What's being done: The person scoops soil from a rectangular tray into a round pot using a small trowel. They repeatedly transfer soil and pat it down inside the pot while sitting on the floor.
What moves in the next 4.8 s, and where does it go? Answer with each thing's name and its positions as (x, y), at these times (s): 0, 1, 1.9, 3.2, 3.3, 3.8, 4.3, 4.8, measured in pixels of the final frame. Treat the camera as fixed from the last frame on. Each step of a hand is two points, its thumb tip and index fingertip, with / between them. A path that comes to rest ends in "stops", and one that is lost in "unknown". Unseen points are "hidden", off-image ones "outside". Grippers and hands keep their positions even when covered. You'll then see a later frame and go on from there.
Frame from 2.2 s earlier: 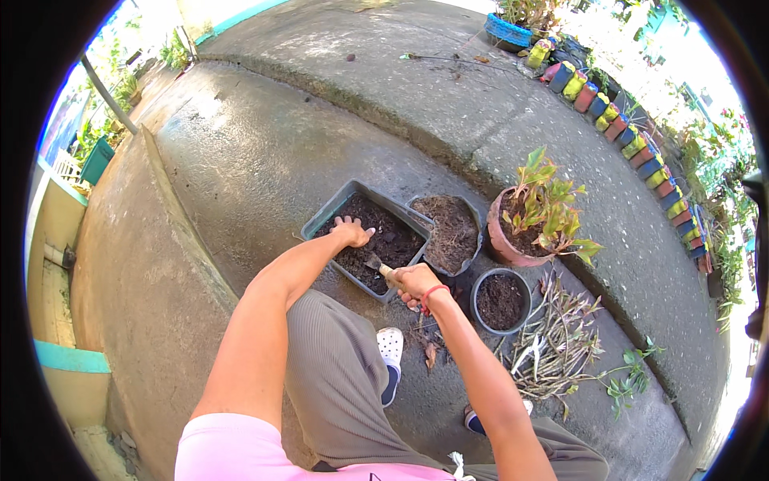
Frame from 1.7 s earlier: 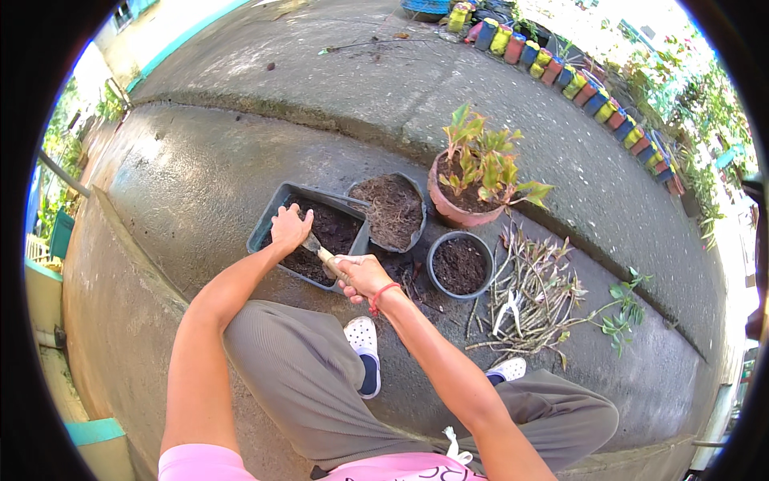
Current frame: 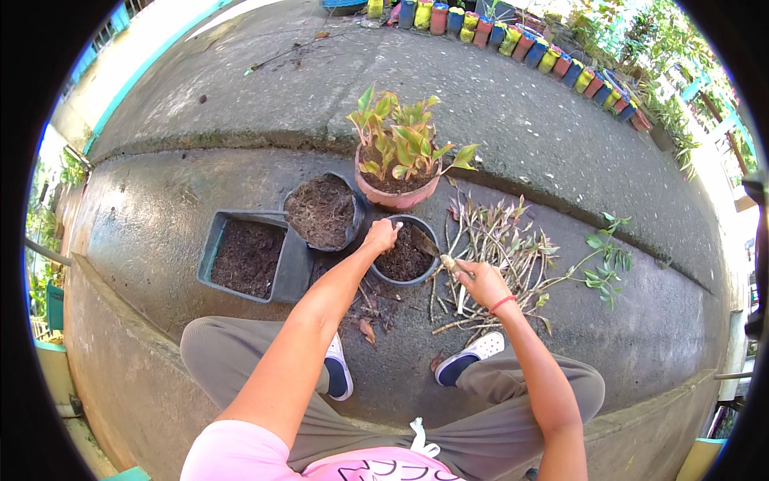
small trowel with wooden handle: (447, 261) (453, 246) (445, 255) (435, 265) (431, 259) (267, 236) (264, 276) (258, 280)
left hand: (402, 230)/(390, 232) (409, 240)/(416, 235) (382, 248)/(380, 245) (389, 236)/(392, 233) (384, 230)/(383, 225) (232, 244)/(230, 243) (232, 262)/(232, 263) (252, 248)/(238, 242)
right hand: (459, 273)/(459, 261) (467, 263)/(470, 250) (459, 268)/(459, 257) (449, 277)/(448, 264) (445, 271)/(445, 256) (277, 239)/(283, 238) (270, 270)/(280, 281) (266, 278)/(268, 286)

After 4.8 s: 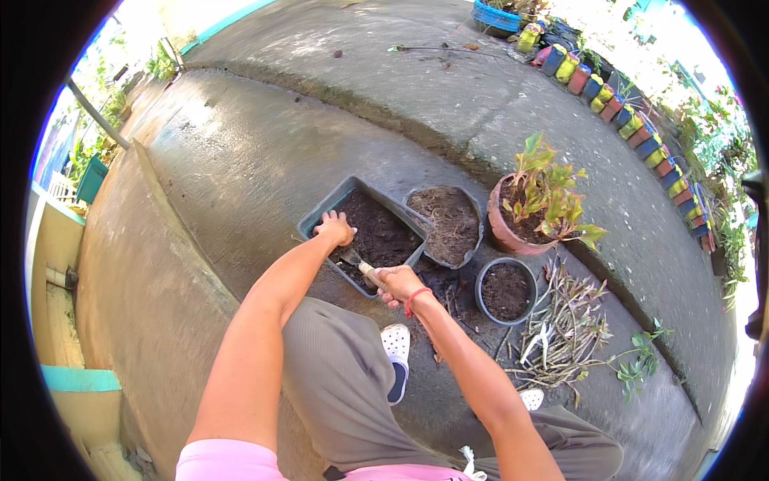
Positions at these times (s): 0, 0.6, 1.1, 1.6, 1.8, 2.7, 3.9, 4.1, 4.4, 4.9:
small trowel with wooden handle: (365, 268) (391, 260) (530, 319) (542, 324) (546, 322) (546, 326) (541, 326) (535, 324) (547, 323) (543, 327)
left hand: (356, 229)/(340, 216) (365, 213)/(352, 202) (509, 260)/(497, 251) (512, 264)/(500, 274) (505, 268)/(494, 263) (504, 274)/(506, 269) (493, 287)/(494, 281) (500, 280)/(501, 274) (504, 278)/(504, 270) (500, 311)/(508, 308)
right hand: (376, 271)/(372, 278) (405, 272)/(396, 268) (542, 335)/(534, 327) (547, 340)/(551, 330) (551, 338)/(554, 329) (554, 343)/(557, 326) (544, 345)/(544, 332) (538, 342)/(538, 326) (550, 342)/(553, 331) (547, 346)/(550, 337)

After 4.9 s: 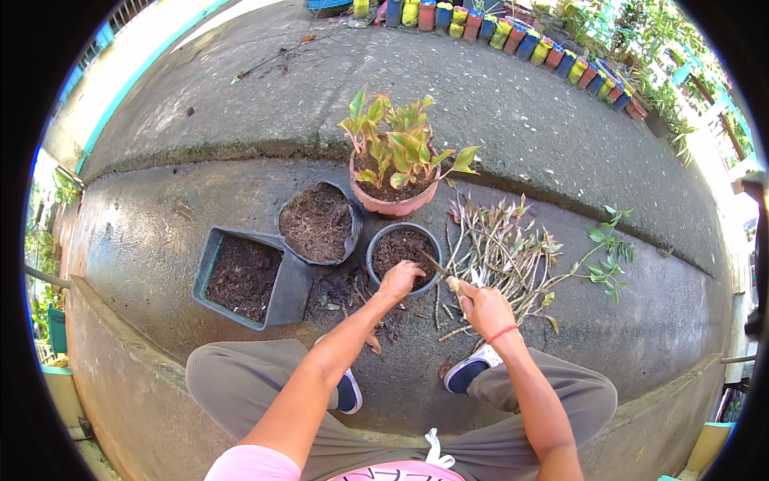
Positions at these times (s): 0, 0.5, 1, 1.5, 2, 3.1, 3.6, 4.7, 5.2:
small trowel with wooden handle: (452, 281) (437, 275) (442, 283) (418, 270) (279, 282) (271, 286) (269, 299) (421, 274) (452, 264)
left hand: (416, 278)/(423, 272) (395, 250)/(402, 235) (391, 265)/(395, 255) (350, 244)/(351, 238) (227, 278)/(227, 281) (258, 271)/(252, 266) (258, 263)/(247, 259) (391, 218)/(371, 212) (400, 238)/(396, 232)
right hand: (465, 299)/(465, 288) (451, 293)/(447, 280) (456, 299)/(449, 287) (445, 284)/(436, 287) (286, 283)/(298, 280) (272, 288)/(290, 283) (274, 298)/(286, 304) (440, 286)/(443, 286) (470, 283)/(471, 271)

